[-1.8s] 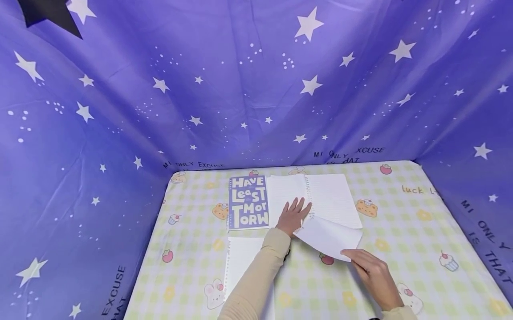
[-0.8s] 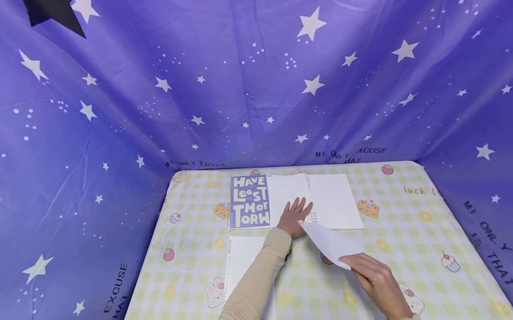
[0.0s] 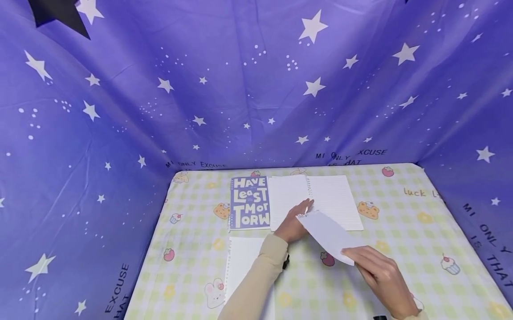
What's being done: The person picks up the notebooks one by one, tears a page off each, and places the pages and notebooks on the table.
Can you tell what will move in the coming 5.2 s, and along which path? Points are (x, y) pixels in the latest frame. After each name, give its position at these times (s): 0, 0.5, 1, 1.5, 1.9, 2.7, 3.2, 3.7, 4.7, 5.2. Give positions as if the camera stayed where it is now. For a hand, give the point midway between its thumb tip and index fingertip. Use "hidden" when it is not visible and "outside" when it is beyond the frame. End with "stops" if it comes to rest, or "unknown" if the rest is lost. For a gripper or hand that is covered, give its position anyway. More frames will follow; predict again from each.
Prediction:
white torn notebook page: (328, 236) (330, 230) (329, 242) (327, 264) (331, 274) (330, 276) stops
left hand: (321, 215) (320, 226) (314, 241) (315, 259) (319, 269) (314, 263) (304, 247) (285, 229) (281, 226) (281, 222)
right hand: (356, 259) (362, 244) (362, 242) (354, 245) (353, 251) (355, 248) (347, 236) (327, 223) (318, 224) (304, 222)

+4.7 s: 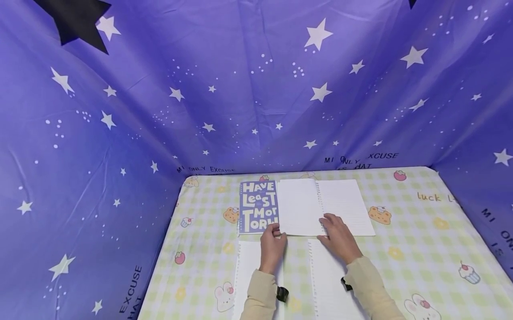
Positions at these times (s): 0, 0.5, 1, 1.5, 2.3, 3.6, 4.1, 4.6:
pale purple gradient spiral notebook: (323, 206) (324, 206) (324, 205) (325, 206) (325, 205) (329, 202) (334, 201) (336, 200)
left hand: (290, 231) (289, 227) (290, 223) (289, 217) (297, 212) (320, 208) (330, 216) (338, 222)
right hand: (327, 229) (312, 226) (299, 225) (299, 223) (304, 220) (326, 210) (340, 210) (351, 210)

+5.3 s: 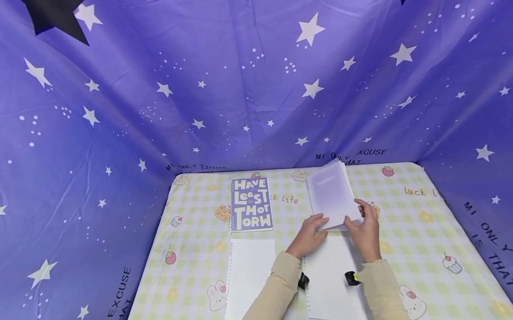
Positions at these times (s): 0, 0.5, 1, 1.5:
right hand: (359, 210) (364, 212) (367, 217) (365, 224)

